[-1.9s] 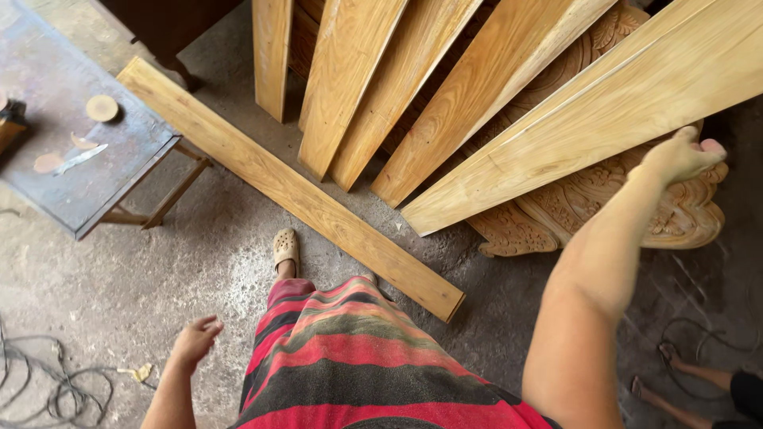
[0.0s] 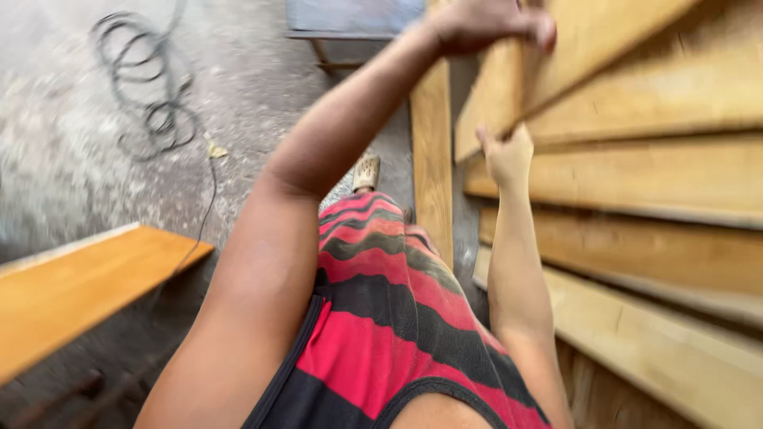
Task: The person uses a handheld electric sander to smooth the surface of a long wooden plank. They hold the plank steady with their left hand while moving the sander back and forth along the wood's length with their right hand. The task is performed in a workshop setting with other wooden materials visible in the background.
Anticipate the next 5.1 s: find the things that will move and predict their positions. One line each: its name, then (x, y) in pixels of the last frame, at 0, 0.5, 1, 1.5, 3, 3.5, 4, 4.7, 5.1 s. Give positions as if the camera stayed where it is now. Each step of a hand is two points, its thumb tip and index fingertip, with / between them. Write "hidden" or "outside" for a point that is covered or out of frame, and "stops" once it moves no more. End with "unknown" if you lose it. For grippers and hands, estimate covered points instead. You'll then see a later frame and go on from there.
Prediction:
long light wooden plank: (542, 60) outside outside (185, 9) outside outside outside outside outside
left hand: (543, 53)/outside (356, 45)/outside (178, 47)/(184, 26) outside outside outside outside outside outside
right hand: (480, 126)/(496, 115) (424, 122)/(418, 109) (354, 114)/(355, 112) (273, 69)/(285, 70) outside unknown

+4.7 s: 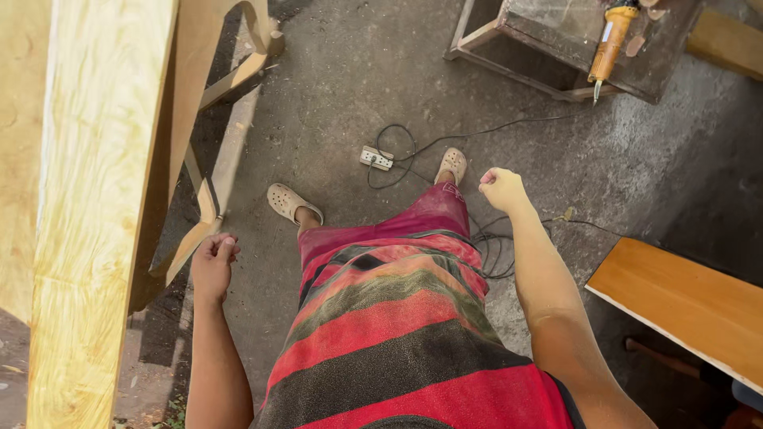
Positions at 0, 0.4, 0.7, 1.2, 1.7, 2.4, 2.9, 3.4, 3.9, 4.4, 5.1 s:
long light wooden plank: (95, 203) (95, 203) (95, 203) (95, 203) (95, 203) (95, 203) (95, 203) (72, 203) (90, 195) (72, 216) (97, 174)
yellow corded electric sander: (612, 40) (601, 35) (604, 34) (521, 80) (353, 62) outside outside outside (143, 29) (79, 95) outside
left hand: (229, 242)/(231, 240) (346, 332)/(343, 339) (366, 313)/(356, 322) (386, 250)/(373, 237) (285, 248)/(285, 238) (378, 45)/outside (134, 175)/(101, 130) (34, 212)/(16, 192) (56, 191)/(32, 183) (59, 168)/(33, 162) (110, 134)/(61, 147)
right hand: (482, 184)/(486, 178) (569, 74)/(593, 65) (570, 71)/(600, 52) (521, 105)/(492, 104) (376, 84)/(346, 63) outside outside (332, 28)/(327, 5) (235, 93)/(221, 62) (182, 133)/(166, 113) outside

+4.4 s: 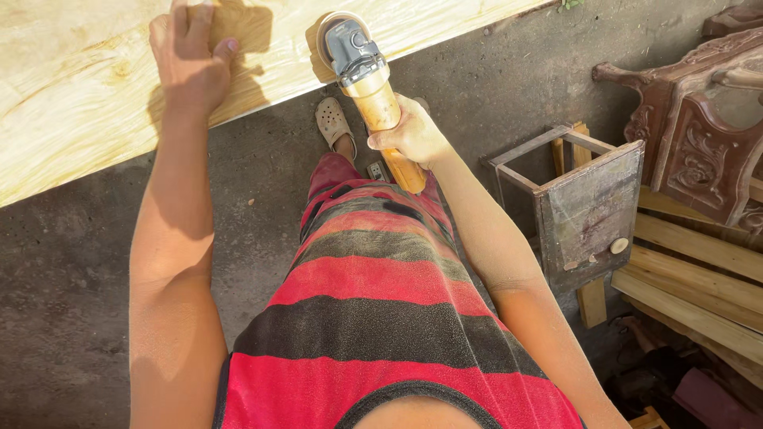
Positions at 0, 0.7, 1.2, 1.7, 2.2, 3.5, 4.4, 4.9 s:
long light wooden plank: (191, 77) (240, 62) (293, 46) (300, 36) (307, 32) (281, 51) (239, 59) (238, 67)
yellow corded electric sander: (373, 101) (568, 59) (530, 23) (533, 16) outside (481, 17) (350, 47) (489, 18)
left hand: (233, 46)/(211, 12) (291, 54)/(240, 19) (368, 53)/(298, 18) (369, 55)/(297, 15) (367, 62)/(294, 17) (382, 63)/(315, 14) (289, 100)/(223, 58) (289, 98)/(226, 54)
right hand: (372, 144)/(373, 117) (561, 57)/(553, 62) (519, 30)/(516, 32) (520, 31)/(516, 28) outside (470, 28)/(466, 27) (340, 56)/(343, 49) (480, 21)/(477, 30)

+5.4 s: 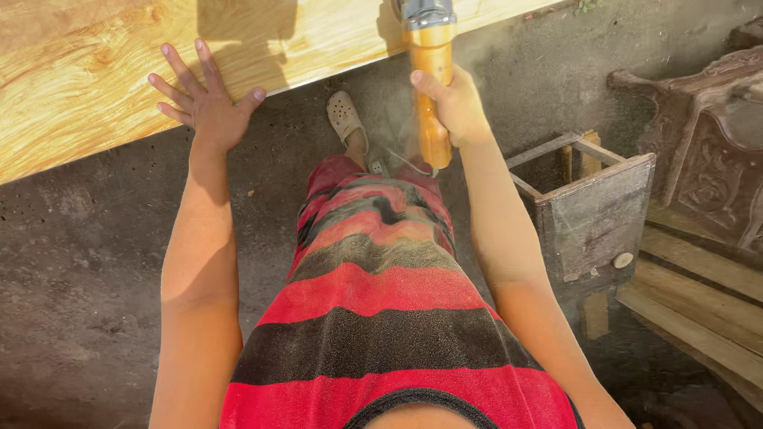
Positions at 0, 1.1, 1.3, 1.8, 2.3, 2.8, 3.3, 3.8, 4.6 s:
long light wooden plank: (203, 60) (362, 7) (381, 0) outside outside (378, 10) outside outside (366, 3)
yellow corded electric sander: (430, 66) (689, 20) (748, 6) outside outside outside outside outside (725, 16)
left hand: (264, 94)/(200, 42) (473, 13)/outside (464, 16)/outside (450, 18)/outside (458, 27)/outside (464, 31)/outside (456, 24)/outside (453, 23)/outside (452, 27)/outside
right hand: (416, 75)/(420, 75) (683, 20)/(667, 27) (749, 1)/(723, 9) outside outside outside outside outside (715, 21)/(702, 23)

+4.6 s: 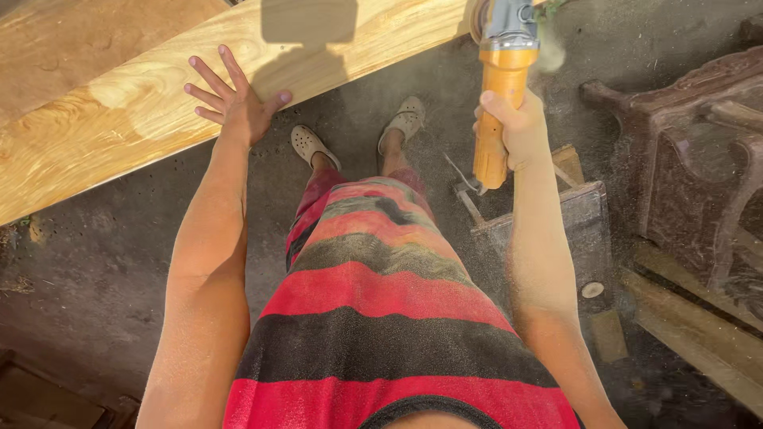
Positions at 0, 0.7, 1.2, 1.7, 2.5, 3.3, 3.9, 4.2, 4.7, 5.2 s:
long light wooden plank: (185, 93) (131, 141) (130, 128) (131, 117) (166, 100) (183, 94) (182, 90) (180, 81) (173, 92) (181, 83)
yellow corded electric sander: (503, 86) (299, 148) (249, 147) (395, 111) (506, 56) (516, 4) (411, 21) outside (474, 27) (546, 35)
left hand: (289, 95)/(218, 45) (184, 123)/(155, 100) (137, 157)/(85, 127) (132, 148)/(75, 127) (253, 93)/(187, 70) (265, 107)/(188, 76) (259, 110)/(181, 77) (257, 109)/(178, 79) stops
right hand: (488, 94)/(490, 91) (286, 161)/(298, 156) (235, 157)/(250, 152) (381, 99)/(388, 103) (496, 45)/(495, 49) outside/(502, 2) (393, 25)/(398, 23) outside (457, 30)/(455, 41) (523, 29)/(521, 34)

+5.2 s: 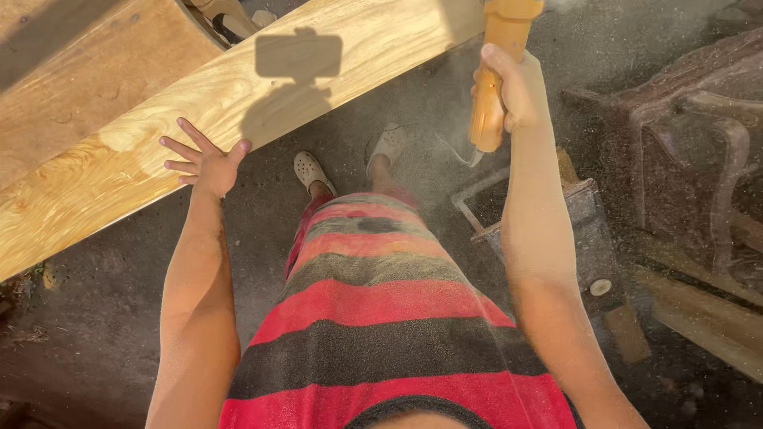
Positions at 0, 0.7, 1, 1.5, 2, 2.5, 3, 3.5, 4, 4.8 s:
long light wooden plank: (179, 131) (181, 139) (178, 143) (184, 137) (188, 136) (185, 135) (184, 139) (174, 145) (216, 127) (147, 184)
yellow corded electric sander: (501, 54) (507, 85) (398, 127) (392, 87) (395, 99) (487, 88) (511, 89) (373, 76) (354, 133) (160, 242)
left hand: (248, 142)/(176, 124) (251, 143)/(177, 121) (233, 133)/(179, 119) (258, 152)/(178, 124) (254, 153)/(173, 127) (255, 158)/(176, 132) (252, 153)/(173, 127) (259, 151)/(180, 124) (259, 181)/(221, 139) (21, 259)/(15, 279)
right hand: (480, 51)/(480, 55) (491, 90)/(492, 89) (386, 141)/(391, 135) (378, 94)/(383, 93) (382, 114)/(386, 107) (471, 99)/(472, 100) (492, 96)/(492, 96) (361, 82)/(368, 83) (347, 143)/(355, 136) (151, 252)/(167, 243)

